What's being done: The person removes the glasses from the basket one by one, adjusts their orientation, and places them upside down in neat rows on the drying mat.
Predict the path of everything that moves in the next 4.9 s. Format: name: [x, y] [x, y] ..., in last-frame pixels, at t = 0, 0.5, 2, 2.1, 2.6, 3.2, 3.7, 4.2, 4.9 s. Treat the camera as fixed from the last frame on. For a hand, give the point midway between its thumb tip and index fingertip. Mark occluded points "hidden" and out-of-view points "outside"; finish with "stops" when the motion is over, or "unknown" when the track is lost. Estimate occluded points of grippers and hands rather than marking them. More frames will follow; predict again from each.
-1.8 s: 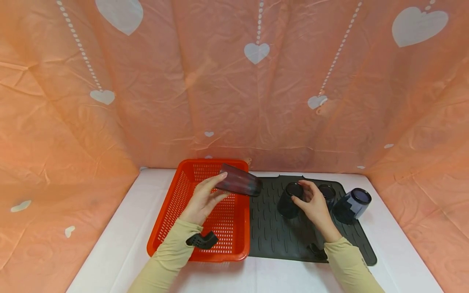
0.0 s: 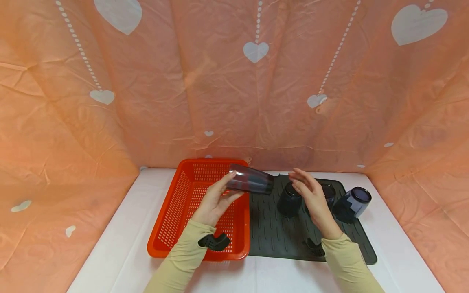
dark translucent drinking glass: [251, 180] [258, 182] [265, 183] [265, 183] [265, 183] [274, 179] [277, 180] [278, 182] [276, 186]
left hand: [232, 174] [239, 175] [247, 176] [247, 176] [245, 176] [243, 182] [236, 181] [225, 179] [212, 177]
right hand: [291, 174] [286, 175] [274, 183] [274, 183] [275, 182] [285, 175] [288, 174] [287, 175] [282, 178]

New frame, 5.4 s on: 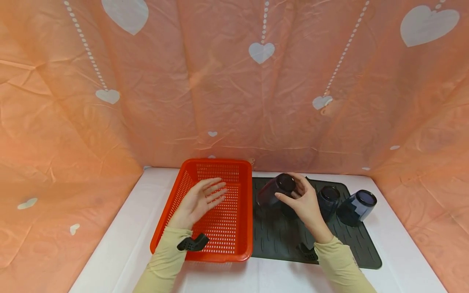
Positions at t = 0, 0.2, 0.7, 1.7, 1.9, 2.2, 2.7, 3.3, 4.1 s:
dark translucent drinking glass: [276, 190] [274, 192] [273, 195] [268, 199] stops
left hand: [213, 178] [210, 178] [205, 179] stops
right hand: [279, 184] [278, 185] [273, 187] [267, 191] [266, 193] [265, 194] stops

